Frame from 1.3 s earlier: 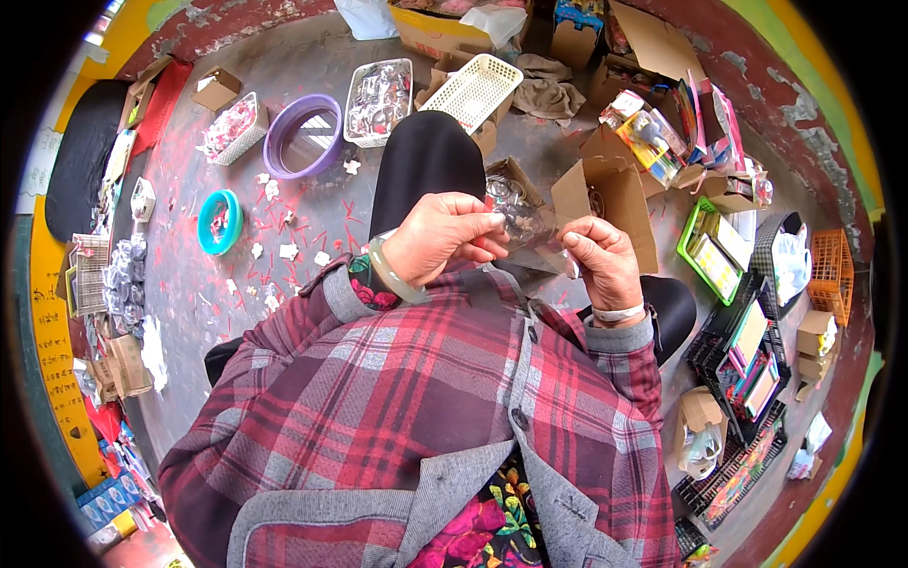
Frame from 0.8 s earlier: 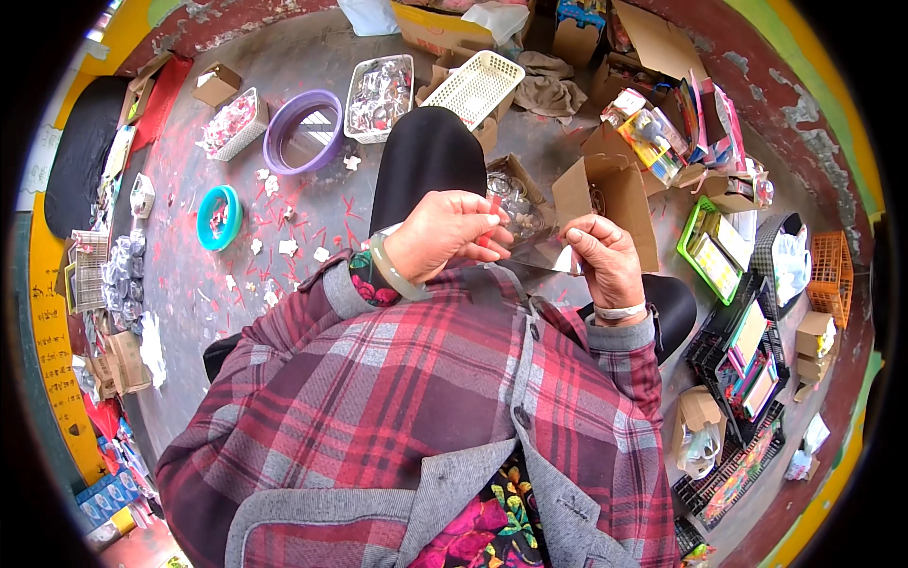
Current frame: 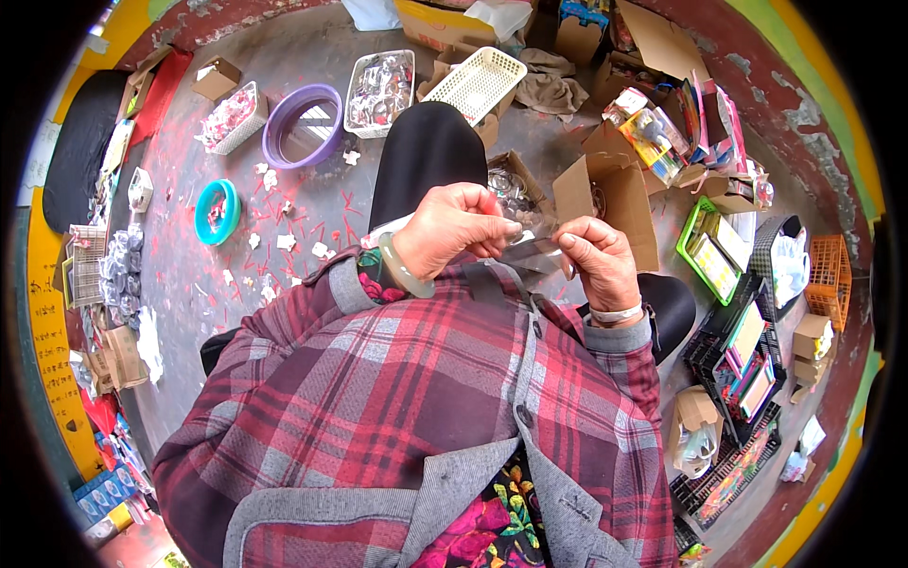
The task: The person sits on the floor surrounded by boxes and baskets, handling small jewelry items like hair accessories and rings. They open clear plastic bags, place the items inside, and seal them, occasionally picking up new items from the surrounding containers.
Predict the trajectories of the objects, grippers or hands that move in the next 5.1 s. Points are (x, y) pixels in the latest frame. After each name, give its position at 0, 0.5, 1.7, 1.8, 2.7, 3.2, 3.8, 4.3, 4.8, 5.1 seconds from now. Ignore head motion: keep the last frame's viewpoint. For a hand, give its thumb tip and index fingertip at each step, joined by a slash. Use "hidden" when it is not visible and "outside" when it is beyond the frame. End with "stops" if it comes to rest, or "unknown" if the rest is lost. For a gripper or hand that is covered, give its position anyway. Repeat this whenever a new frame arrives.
small clear plastic bag: (531, 241) (530, 244) (530, 226) (530, 228) (534, 237) (532, 238) (530, 242) (532, 243) (544, 251) (566, 261)
dark hair ties with pink ornaments: hidden hidden hidden hidden hidden hidden (630, 220) (652, 218) (636, 219) (593, 229)
left hand: (511, 224)/(500, 222) (513, 231)/(508, 236) (511, 221)/(511, 206) (513, 219)/(514, 209) (497, 224)/(503, 223) (494, 229)/(503, 228) (496, 233)/(502, 232) (498, 234)/(501, 233) (511, 240)/(515, 238) (540, 246)/(548, 245)
right hand: (567, 236)/(559, 237) (567, 230)/(554, 228) (547, 242)/(553, 236) (546, 245)/(552, 238) (596, 215)/(589, 211) (580, 221)/(582, 219) (632, 223)/(629, 204) (653, 230)/(659, 198) (642, 221)/(645, 204) (597, 240)/(606, 217)

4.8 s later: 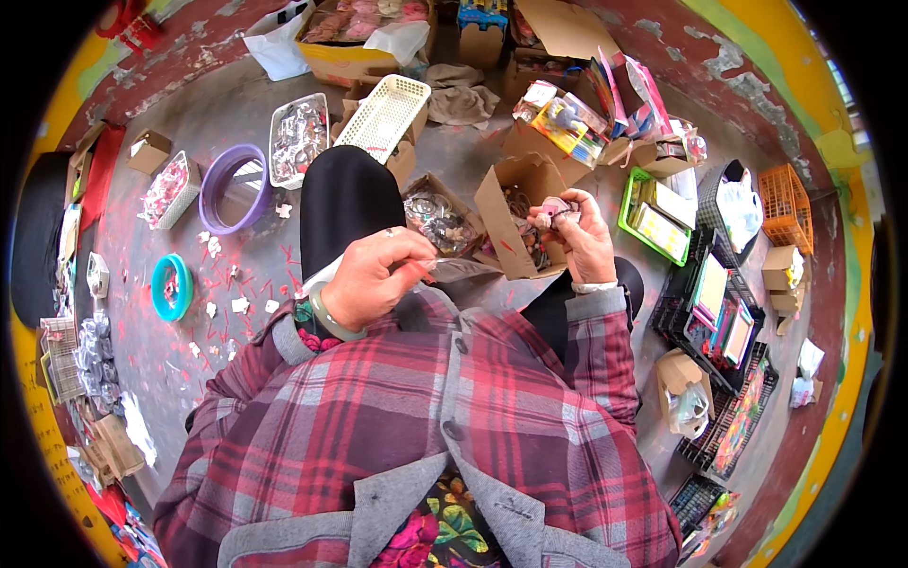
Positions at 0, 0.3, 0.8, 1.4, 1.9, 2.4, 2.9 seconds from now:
small clear plastic bag: (460, 270) (477, 276) (467, 284) (424, 273) (442, 299) (466, 282) (462, 261)
dark hair ties with pink ornaments: (553, 213) (502, 237) (481, 241) (431, 262) (458, 261) (513, 218) (529, 218)
left hand: (425, 266)/(429, 264) (449, 268)/(456, 265) (449, 267)/(458, 261) (394, 257)/(405, 250) (434, 274)/(449, 264) (432, 279)/(447, 264) (437, 248)/(442, 246)
right hand: (560, 213)/(560, 195) (509, 246)/(513, 222) (479, 264)/(471, 205) (493, 259)/(480, 240) (462, 261)/(460, 244) (529, 228)/(524, 205) (545, 212)/(533, 196)

